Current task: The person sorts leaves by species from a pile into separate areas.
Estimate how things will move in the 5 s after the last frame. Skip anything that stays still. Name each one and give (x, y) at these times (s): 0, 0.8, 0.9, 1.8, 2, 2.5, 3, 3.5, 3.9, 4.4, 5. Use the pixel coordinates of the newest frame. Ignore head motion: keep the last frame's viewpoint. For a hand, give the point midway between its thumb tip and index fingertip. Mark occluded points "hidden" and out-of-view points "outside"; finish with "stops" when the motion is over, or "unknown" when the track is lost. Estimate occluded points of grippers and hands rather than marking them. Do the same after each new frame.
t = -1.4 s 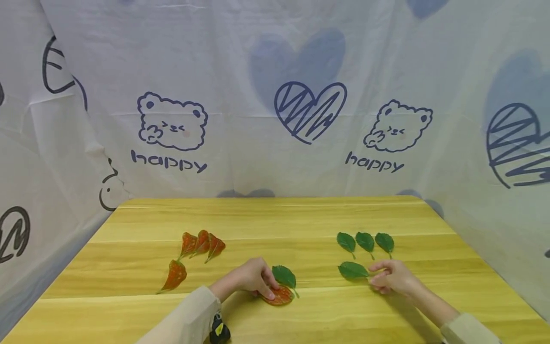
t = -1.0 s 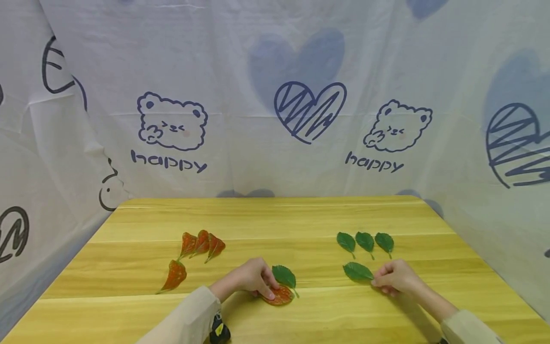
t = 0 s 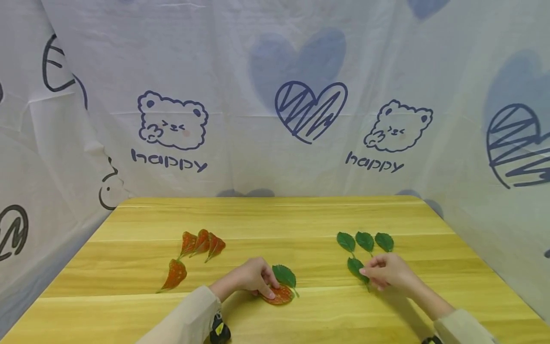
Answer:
red-orange leaf: (278, 295) (278, 295) (278, 295) (278, 295) (277, 295) (277, 296) (271, 290) (259, 284) (246, 278) (226, 273) (200, 277)
left hand: (275, 286) (275, 287) (275, 287) (273, 286) (272, 285) (271, 289) (266, 286) (255, 279) (243, 273) (225, 265) (204, 266)
right hand: (355, 267) (320, 262) (316, 262) (287, 270) (287, 272) stops

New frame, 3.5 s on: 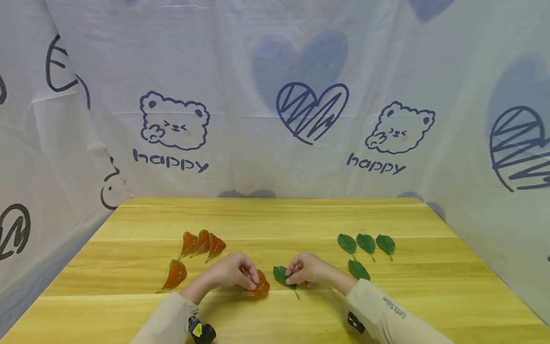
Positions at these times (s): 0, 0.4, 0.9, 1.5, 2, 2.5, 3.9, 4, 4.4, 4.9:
red-orange leaf: (259, 285) (246, 279) (225, 273) (200, 277) stops
broad green leaf: (284, 277) (284, 278) (285, 277) (285, 278) (285, 278) (286, 277) (289, 278) (289, 278) (292, 276) (301, 272)
left hand: (255, 280) (243, 274) (225, 265) (204, 267) (202, 269) stops
right hand: (285, 274) (286, 276) (286, 276) (286, 276) (285, 276) (283, 275) (283, 273) (284, 273) (287, 270) (295, 261)

